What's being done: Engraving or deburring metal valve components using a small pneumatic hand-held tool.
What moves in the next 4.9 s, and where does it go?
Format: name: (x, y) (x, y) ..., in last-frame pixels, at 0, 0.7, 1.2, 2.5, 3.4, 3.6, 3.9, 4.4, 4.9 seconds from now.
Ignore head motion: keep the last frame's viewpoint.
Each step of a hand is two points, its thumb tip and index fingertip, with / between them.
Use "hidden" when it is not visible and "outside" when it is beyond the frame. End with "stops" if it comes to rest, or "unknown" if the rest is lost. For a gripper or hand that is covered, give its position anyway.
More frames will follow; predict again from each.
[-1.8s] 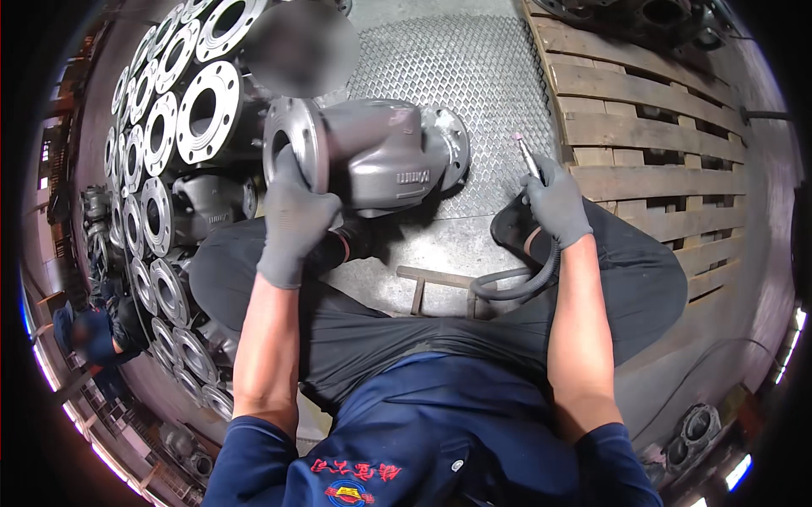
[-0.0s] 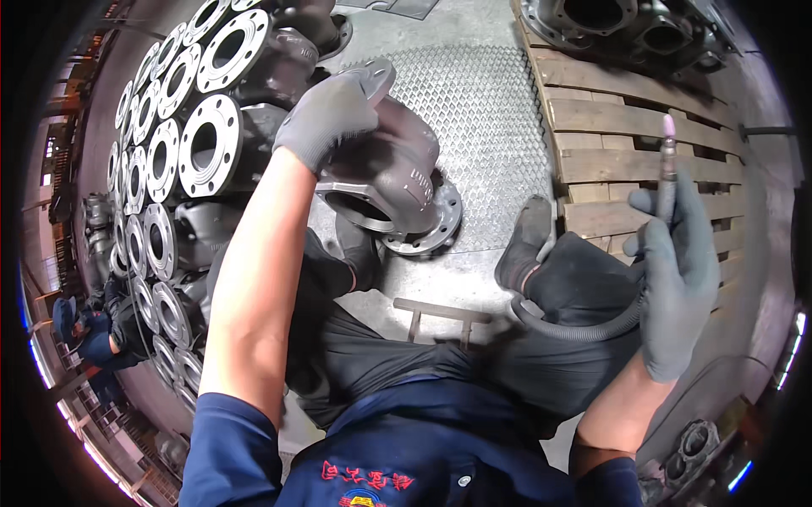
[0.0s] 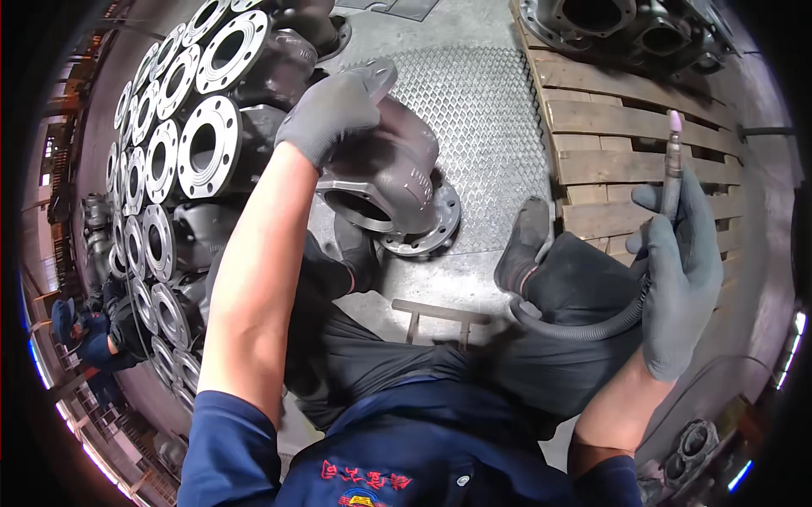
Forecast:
flanged cast metal valve body: (384, 162) (444, 123) (418, 116) (374, 227) (431, 166) (443, 175) (447, 165) (463, 158) (392, 176)
pneumatic pencil grinder with pink tip and hose: (672, 177) (651, 170) (629, 167) (414, 149) (502, 138) (527, 143) (584, 141) (609, 140) (467, 117)
left hand: (368, 109)/(364, 88) (444, 74)/(436, 53) (398, 161)/(377, 162) (370, 202)/(362, 189) (360, 133)/(364, 145) (377, 140)/(382, 152) (441, 151)/(434, 130) (499, 167)/(494, 147) (344, 201)/(343, 161)
right hand: (655, 221)/(667, 167) (632, 197)/(649, 149) (627, 204)/(642, 153) (402, 175)/(410, 143) (483, 160)/(489, 141) (505, 167)/(513, 157) (554, 150)/(565, 151) (581, 143)/(587, 155) (450, 139)/(471, 149)

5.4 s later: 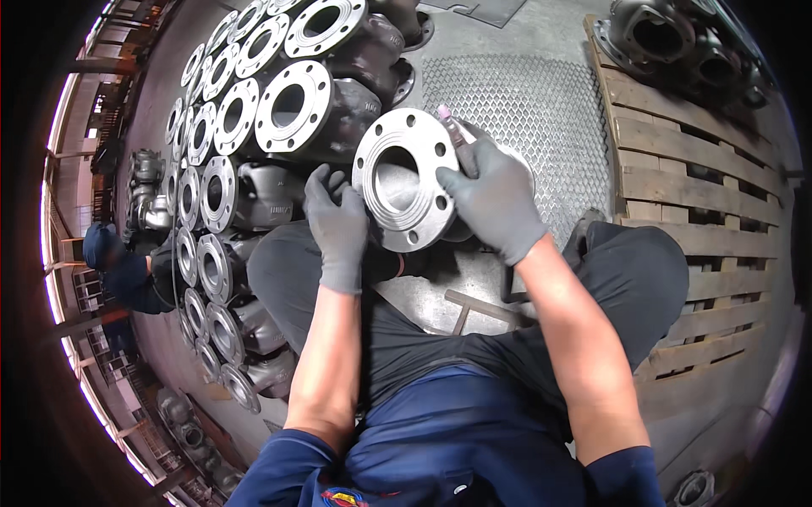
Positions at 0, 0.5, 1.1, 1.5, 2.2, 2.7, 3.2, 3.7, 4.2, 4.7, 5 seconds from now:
flanged cast metal valve body: (438, 177) (426, 197) (423, 202) (431, 218) (444, 221) (439, 219) (425, 223) (425, 221) (429, 219) (430, 223) (431, 227)
pneumatic pencil grinder with pink tip and hose: (462, 146) (527, 165) (483, 204) (450, 229) (459, 257) (475, 231) (427, 212) (434, 225) (460, 207) (477, 166) (472, 170)
left hand: (354, 191)/(334, 168) (404, 248)/(366, 188) (399, 268)/(348, 201) (426, 301)/(370, 225) (432, 308)/(374, 230) (425, 277)/(362, 212) (422, 286)/(361, 223) (424, 285)/(363, 225) (435, 288)/(367, 225) (441, 292)/(374, 233) (444, 302)/(375, 245)
right hand: (439, 174)/(462, 170) (516, 184)/(511, 174) (494, 220)/(485, 189) (461, 246)/(449, 211) (465, 281)/(465, 240) (486, 249)/(472, 221) (439, 248)/(435, 218) (460, 228)/(435, 211) (483, 216)/(461, 194) (489, 171)/(475, 163) (492, 172)/(467, 165)

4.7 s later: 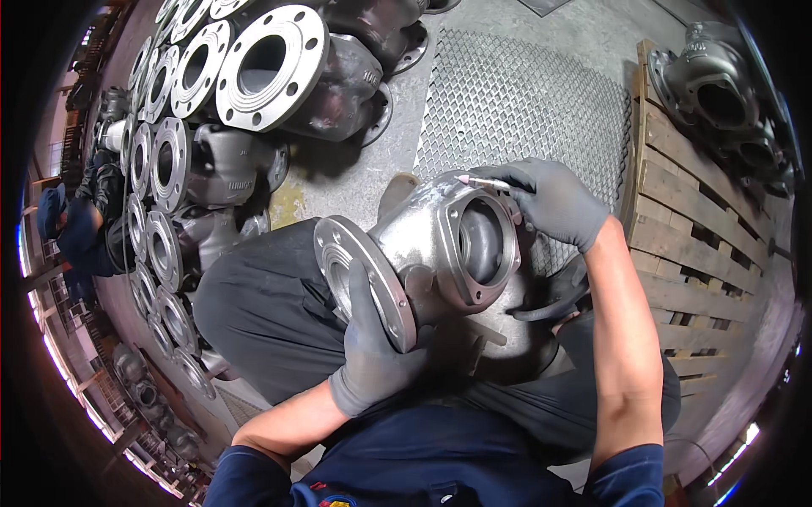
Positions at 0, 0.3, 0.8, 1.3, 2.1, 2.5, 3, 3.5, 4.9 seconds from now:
flanged cast metal valve body: (425, 251) (424, 252) (427, 251) (426, 251) (431, 249) (433, 250) (462, 207) (458, 182) (447, 175)
pneumatic pencil grinder with pink tip and hose: (492, 185) (484, 186) (478, 182) (464, 186) (547, 169) (567, 251) (567, 244) (538, 198) (494, 163)
left hand: (424, 330)/(355, 259) (425, 339)/(353, 269) (436, 339)/(355, 268) (430, 341)/(356, 267) (414, 340)/(355, 274) (405, 321)/(351, 256) (410, 251)/(388, 141) (399, 233)/(371, 123) (412, 239)/(382, 132)
right hand: (506, 195)/(490, 180) (507, 195)/(479, 179) (509, 195)/(474, 176) (499, 188)/(481, 176) (559, 185)/(552, 169) (569, 263)/(566, 240) (564, 257)/(566, 232) (546, 219)/(531, 181) (502, 192)/(503, 188)

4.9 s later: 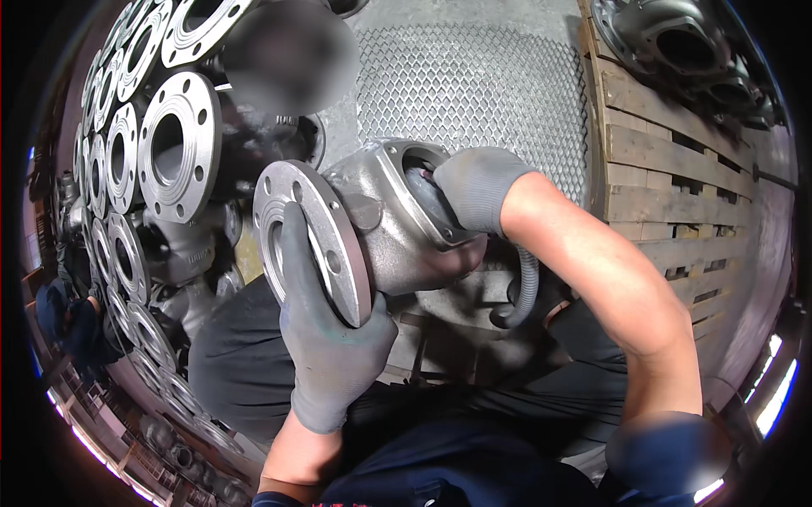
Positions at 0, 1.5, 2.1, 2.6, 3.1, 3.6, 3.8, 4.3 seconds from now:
flanged cast metal valve body: (378, 226) (367, 246) (368, 234) (372, 213) (351, 211) (342, 228) (346, 225) (349, 234)
pneumatic pencil grinder with pink tip and hose: (438, 177) (445, 200) (432, 188) (412, 163) (414, 156) (406, 167) (402, 174) (396, 186)
left hand: (362, 299)/(293, 205) (385, 330)/(298, 245) (350, 322)/(288, 230) (319, 292)/(258, 196) (292, 276)/(237, 209) (284, 301)/(233, 247) (295, 302)/(237, 248) (317, 321)/(247, 249)
right hand: (453, 209)/(455, 201) (448, 236)/(452, 221) (447, 214)/(448, 207) (444, 175)/(432, 172) (451, 174)/(444, 169) (458, 202)/(454, 188) (442, 199)/(441, 189) (423, 201)/(418, 199)

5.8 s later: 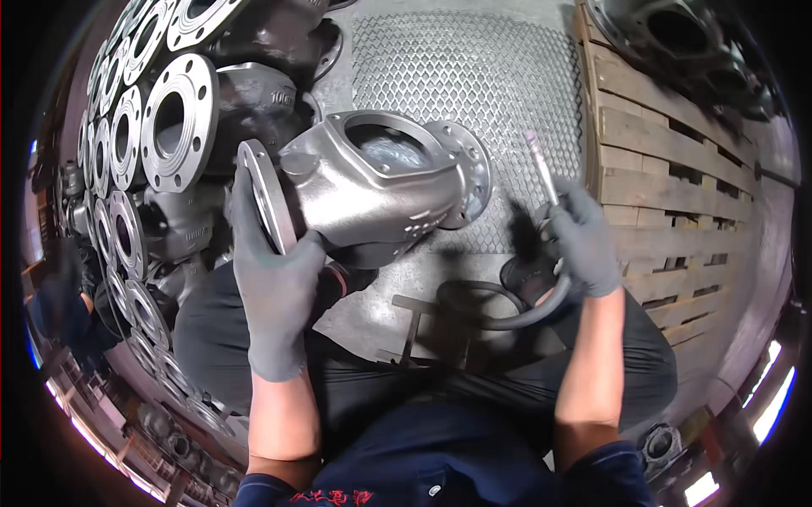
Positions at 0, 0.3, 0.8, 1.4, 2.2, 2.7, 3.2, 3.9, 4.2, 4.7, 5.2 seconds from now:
pneumatic pencil grinder with pink tip and hose: (546, 175) (497, 204) (498, 190) (480, 185) (487, 217) (478, 218) (494, 210) (494, 217) (500, 205) (494, 216) (524, 231)
left hand: (308, 241)/(252, 170) (308, 221)/(252, 157) (309, 221)/(253, 156) (307, 223)/(259, 164) (308, 213)/(250, 151) (315, 215)/(254, 154) (314, 215)/(252, 151) (316, 212)/(256, 151) (314, 211)/(257, 150) (318, 206)/(258, 146) (346, 230)/(280, 147)
right hand: (555, 201)/(548, 171) (503, 219)/(492, 181) (503, 205)/(484, 170) (493, 207)/(476, 172) (498, 226)/(477, 194) (483, 227)/(475, 200) (499, 225)/(488, 192) (501, 233)/(483, 205) (505, 217)/(490, 189) (500, 229)/(482, 202) (524, 253)/(526, 218)

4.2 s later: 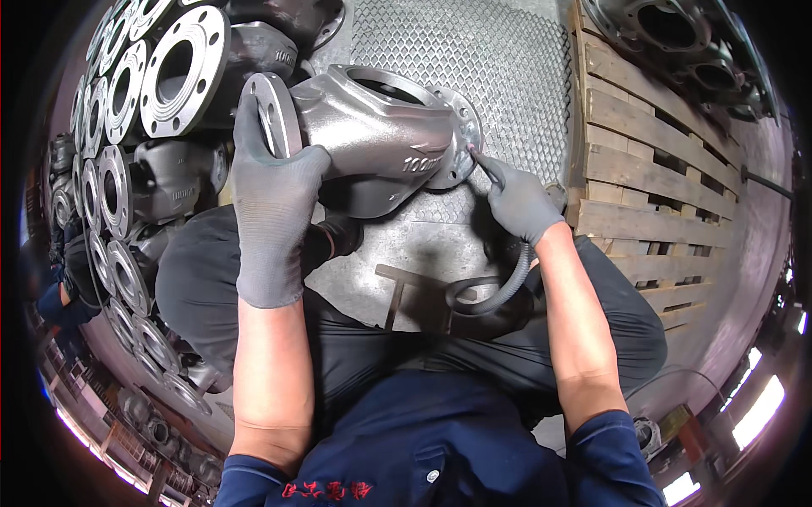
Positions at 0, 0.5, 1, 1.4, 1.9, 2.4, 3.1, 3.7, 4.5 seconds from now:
flanged cast metal valve body: (365, 139) (369, 138) (369, 127) (362, 152) (355, 172) (350, 170) (354, 169) stops
pneumatic pencil grinder with pink tip and hose: (488, 171) (482, 182) (512, 197) (492, 194) (430, 183) (430, 166) (429, 170) (421, 176) (423, 173)
left hand: (312, 150)/(261, 94) (317, 144)/(263, 89) (341, 174)/(287, 87) (313, 199)/(266, 115) (304, 218)/(254, 135) (299, 211)/(250, 133) (303, 213)/(254, 130) (303, 208)/(253, 127) (303, 205)/(255, 129)
right hand: (494, 182)/(479, 156) (488, 195)/(470, 169) (512, 218)/(514, 186) (496, 216)/(498, 180) (449, 212)/(440, 167) (450, 192)/(431, 146) (445, 198)/(434, 156) (429, 205)/(421, 166) (434, 199)/(432, 157)

